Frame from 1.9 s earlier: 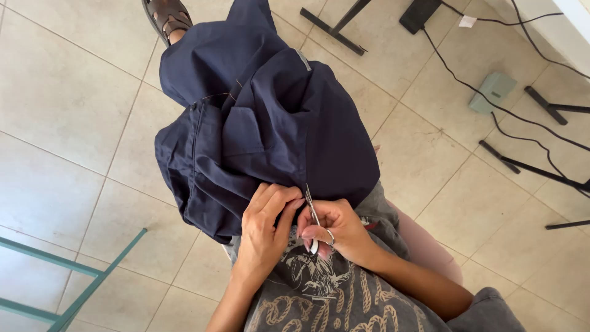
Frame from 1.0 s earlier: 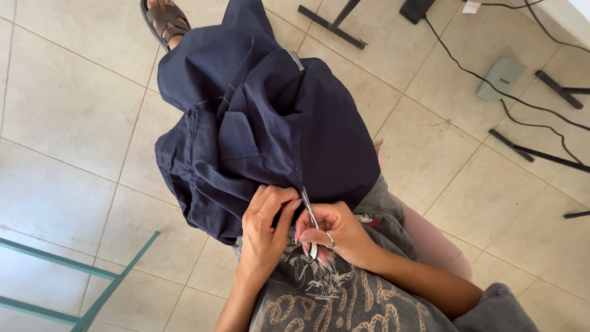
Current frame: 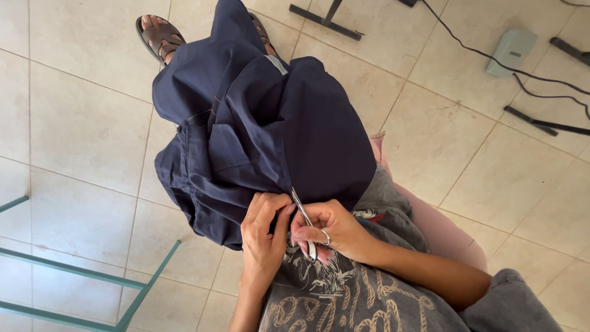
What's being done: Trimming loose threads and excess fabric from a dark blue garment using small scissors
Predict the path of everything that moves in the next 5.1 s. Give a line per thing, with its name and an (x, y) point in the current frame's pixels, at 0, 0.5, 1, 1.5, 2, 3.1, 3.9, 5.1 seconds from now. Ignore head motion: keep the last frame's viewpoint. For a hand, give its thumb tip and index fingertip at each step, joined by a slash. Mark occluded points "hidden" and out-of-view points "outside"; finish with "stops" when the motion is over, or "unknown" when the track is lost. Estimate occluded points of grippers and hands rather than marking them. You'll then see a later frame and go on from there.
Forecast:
dark blue garment: (258, 138) (259, 138) (260, 138) (260, 138) (259, 138) (260, 137) (266, 119) (264, 90)
small metal scissors: (307, 219) (306, 216) (307, 211) (308, 206) (308, 201) (313, 196) (314, 194) (307, 172)
left hand: (287, 205)/(292, 207) (286, 207)/(292, 207) (286, 208)/(292, 208) (288, 208)/(294, 210) (289, 209)/(296, 211) (293, 188)/(280, 178) (281, 190)/(284, 208) (291, 137)/(292, 119)
right hand: (291, 233)/(297, 240) (290, 227)/(298, 235) (292, 224)/(298, 230) (292, 221)/(299, 227) (294, 215)/(297, 223) (298, 209)/(303, 215) (295, 209)/(299, 208) (287, 194)/(289, 187)

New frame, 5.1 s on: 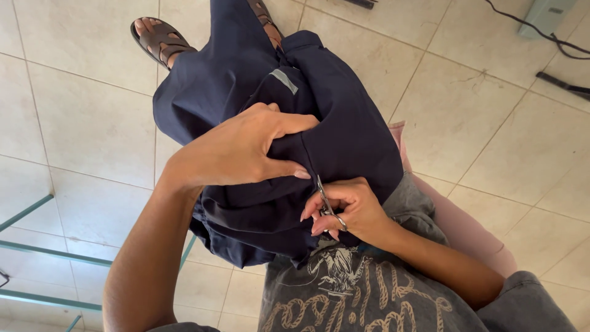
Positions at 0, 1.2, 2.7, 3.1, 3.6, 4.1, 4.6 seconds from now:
dark blue garment: (277, 124) (276, 122) (274, 123) (273, 122) (280, 132) (272, 154) (279, 172)
small metal scissors: (327, 204) (331, 199) (334, 193) (334, 188) (374, 161) (366, 178) (373, 243)
left hand: (309, 177)/(309, 154) (313, 177)/(305, 156) (314, 183)/(290, 159) (313, 181)/(293, 165) (309, 180)/(321, 124) (320, 196)/(314, 202) (310, 244)/(314, 246)
right hand: (308, 232)/(308, 219) (312, 225)/(318, 219) (316, 214)/(319, 215) (314, 211)/(319, 210) (343, 180)/(342, 180) (339, 176)/(339, 165) (345, 248)/(350, 232)

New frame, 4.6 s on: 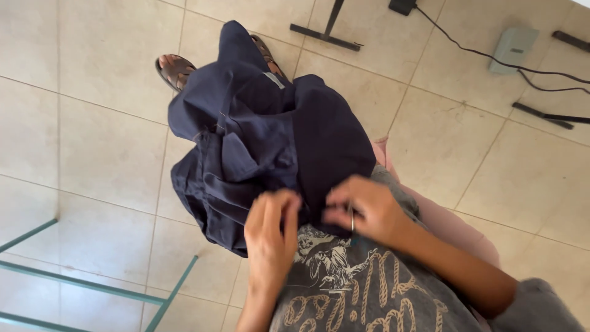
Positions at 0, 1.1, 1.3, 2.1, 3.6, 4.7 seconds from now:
dark blue garment: (267, 143) (277, 170) (276, 168) (276, 164) (278, 163) (281, 162)
small metal scissors: (351, 212) (370, 269) (367, 263) (362, 258) (377, 224) (360, 258)
left hand: (292, 202)/(296, 206) (342, 252)/(345, 244) (337, 250)/(342, 239) (340, 250)/(342, 240) (326, 241)/(333, 237) (336, 241)/(339, 233)
right hand: (327, 218)/(330, 203) (351, 296)/(361, 271) (349, 291)/(362, 268) (343, 275)/(363, 260) (375, 215)/(377, 221) (341, 279)/(362, 262)

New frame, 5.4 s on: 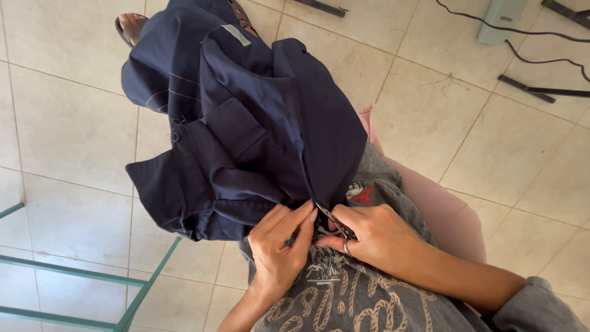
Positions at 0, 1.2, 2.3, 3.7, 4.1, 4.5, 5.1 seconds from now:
small metal scissors: (336, 223) (338, 218) (336, 223) (338, 221) (343, 222) (336, 217) (340, 201)
right hand: (318, 245)/(340, 227) (327, 232)/(346, 222) (319, 242)/(341, 226) (318, 247)/(342, 232) (323, 249)/(346, 246) (318, 242)/(343, 228) (323, 196)/(333, 196)

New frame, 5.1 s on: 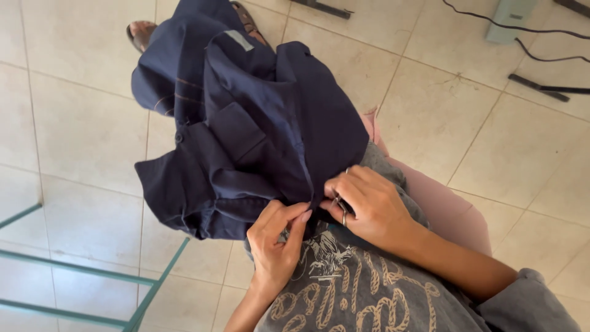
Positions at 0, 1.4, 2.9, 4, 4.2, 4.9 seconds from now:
dark blue garment: (251, 124) (227, 131) (239, 112) (229, 114) stops
small metal scissors: (340, 200) (349, 133) (371, 211) (373, 201) stops
left hand: (306, 211)/(309, 208) (315, 172)/(318, 167) (337, 183)/(333, 190) (332, 184)/(335, 187) (334, 184)/(336, 188) (336, 184)/(340, 186)
right hand: (324, 195)/(333, 196) (321, 133)/(331, 103) (353, 247)/(392, 222) (358, 220)/(384, 206) stops

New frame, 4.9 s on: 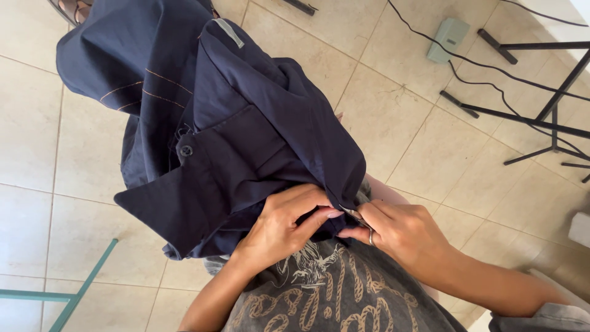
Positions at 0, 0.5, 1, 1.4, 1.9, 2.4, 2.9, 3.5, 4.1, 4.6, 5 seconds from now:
small metal scissors: (358, 219) (361, 224) (365, 230) (372, 211) (374, 221) (379, 227) (361, 234) (362, 228) (364, 226) (361, 219) (362, 221)
left hand: (337, 211)/(339, 212) (337, 210)/(337, 214) (338, 208)/(332, 215) (333, 209)/(328, 215) (330, 210)/(333, 213) (338, 208)/(331, 221) (337, 211)/(336, 219) stops
right hand: (341, 236)/(372, 227) (343, 248)/(374, 232) (345, 261)/(377, 248) (340, 222)/(347, 205) (350, 222)/(352, 220) (352, 255)/(365, 227) (342, 263)/(369, 235) (343, 254)/(361, 227) (343, 256)/(378, 244) (344, 247)/(371, 225) (347, 248)/(376, 230)

